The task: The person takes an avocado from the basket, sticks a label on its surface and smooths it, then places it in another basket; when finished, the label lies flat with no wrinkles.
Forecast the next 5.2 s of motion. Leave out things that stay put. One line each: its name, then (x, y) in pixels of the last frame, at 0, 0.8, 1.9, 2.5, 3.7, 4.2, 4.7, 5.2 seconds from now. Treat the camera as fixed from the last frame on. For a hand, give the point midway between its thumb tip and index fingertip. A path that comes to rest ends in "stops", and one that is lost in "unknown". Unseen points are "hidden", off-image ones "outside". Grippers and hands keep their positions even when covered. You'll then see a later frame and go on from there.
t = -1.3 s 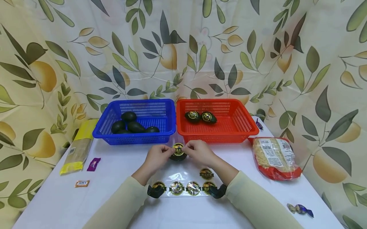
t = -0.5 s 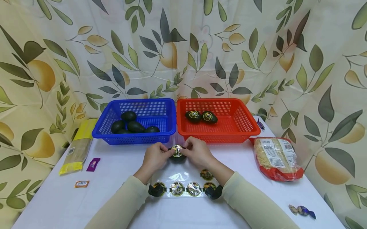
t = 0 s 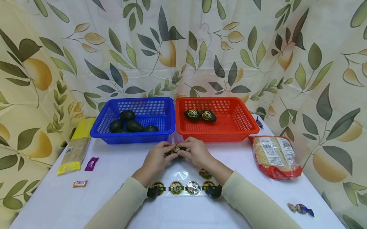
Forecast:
dark green avocado: (178, 153) (177, 154) (197, 155) (222, 110) (222, 115) stops
round gold and black label: (178, 149) (177, 151) (198, 153) (223, 107) (222, 113) stops
left hand: (183, 149) (180, 149) (184, 144) (197, 134) (191, 137) (131, 137) (107, 133) (107, 134)
right hand: (184, 149) (183, 150) (203, 154) (229, 110) (226, 111) (186, 105) (154, 119) (151, 128)

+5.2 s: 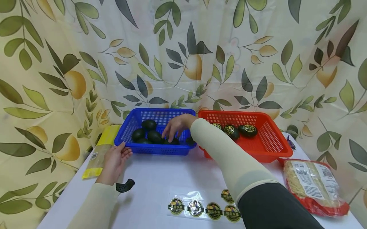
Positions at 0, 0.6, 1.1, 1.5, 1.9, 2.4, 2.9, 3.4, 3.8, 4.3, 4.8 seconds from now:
dark green avocado: (172, 141) (173, 142) (168, 137) (193, 152) (195, 168) (195, 170) (196, 167) (197, 164) stops
left hand: (130, 142) (130, 143) (131, 143) (131, 144) (131, 143) (132, 144) (172, 163) (223, 196) stops
right hand: (172, 139) (177, 143) (174, 136) (199, 152) (201, 170) (201, 171) (206, 168) (232, 182) (235, 197) (232, 201) (234, 201)

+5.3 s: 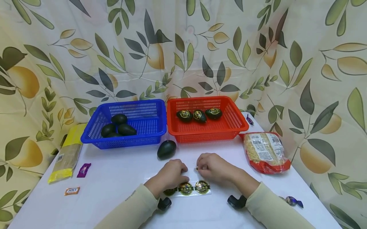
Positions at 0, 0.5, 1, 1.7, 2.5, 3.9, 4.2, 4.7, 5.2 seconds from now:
dark green avocado: (166, 149) (166, 149) (166, 149) (166, 149) (168, 157) (170, 157) (169, 157) (189, 148) (189, 112)
round gold and black label: (197, 169) (196, 161) (183, 155) (168, 147) (170, 153) (169, 156) (170, 156) (190, 147) (192, 109)
left hand: (195, 176) (200, 162) (185, 159) (170, 149) (171, 153) (172, 152) (173, 152) (180, 143) (183, 134)
right hand: (206, 171) (205, 164) (194, 153) (179, 145) (181, 150) (175, 154) (175, 156) (195, 146) (198, 110)

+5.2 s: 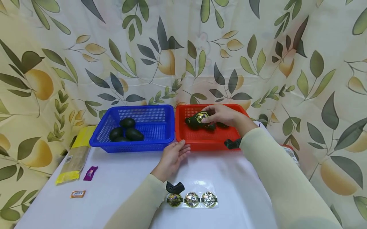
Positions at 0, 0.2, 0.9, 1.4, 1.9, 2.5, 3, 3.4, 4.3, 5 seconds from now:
dark green avocado: (198, 120) (195, 119) (191, 131) stops
dark green avocado: (134, 134) (134, 134) (134, 134) (134, 134) (134, 134) (134, 134) (135, 136) (134, 129) (168, 160) (167, 162)
round gold and black label: (201, 117) (196, 116) (191, 128) stops
left hand: (191, 141) (191, 142) (191, 142) (180, 145) (107, 142) stops
right hand: (208, 117) (203, 117) (198, 127) (193, 124) (164, 114) (138, 118) (135, 132) (135, 128) (172, 159) (173, 158)

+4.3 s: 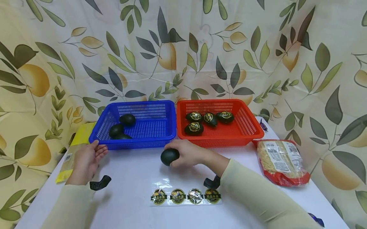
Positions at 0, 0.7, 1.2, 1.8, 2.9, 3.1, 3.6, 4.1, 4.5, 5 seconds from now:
dark green avocado: (170, 156) (170, 159) (169, 170) (171, 174) stops
round gold and black label: (159, 197) (159, 197) (159, 197) (158, 196) (171, 177) (173, 176) (172, 163) (173, 162) stops
left hand: (105, 140) (107, 141) (159, 190) (162, 194) (168, 183) (173, 177) (174, 165) (174, 163) (174, 166) (174, 161)
right hand: (174, 156) (175, 155) (171, 167) (165, 194) (178, 173) (180, 171) (184, 164) (186, 162) (184, 160) (179, 162)

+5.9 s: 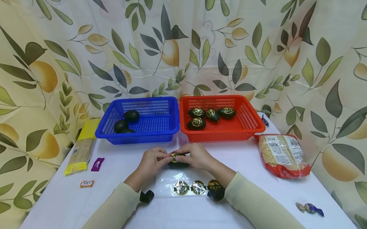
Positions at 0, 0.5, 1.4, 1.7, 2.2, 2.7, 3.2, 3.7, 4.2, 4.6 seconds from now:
dark green avocado: (178, 160) (180, 160) (218, 113) (217, 117) (214, 124) (218, 124) stops
dark green avocado: (131, 116) (131, 116) (131, 116) (131, 116) (131, 116) (131, 116) (131, 116) (131, 116) (131, 117) (130, 107)
round gold and black label: (174, 156) (177, 157) (215, 111) (214, 116) (212, 124) (217, 124) stops
left hand: (179, 158) (180, 156) (196, 137) (197, 133) (196, 133) (184, 138) (113, 135) stops
right hand: (182, 155) (182, 157) (220, 113) (220, 118) (218, 124) (206, 110) (154, 116) (140, 112) (135, 117) (136, 108)

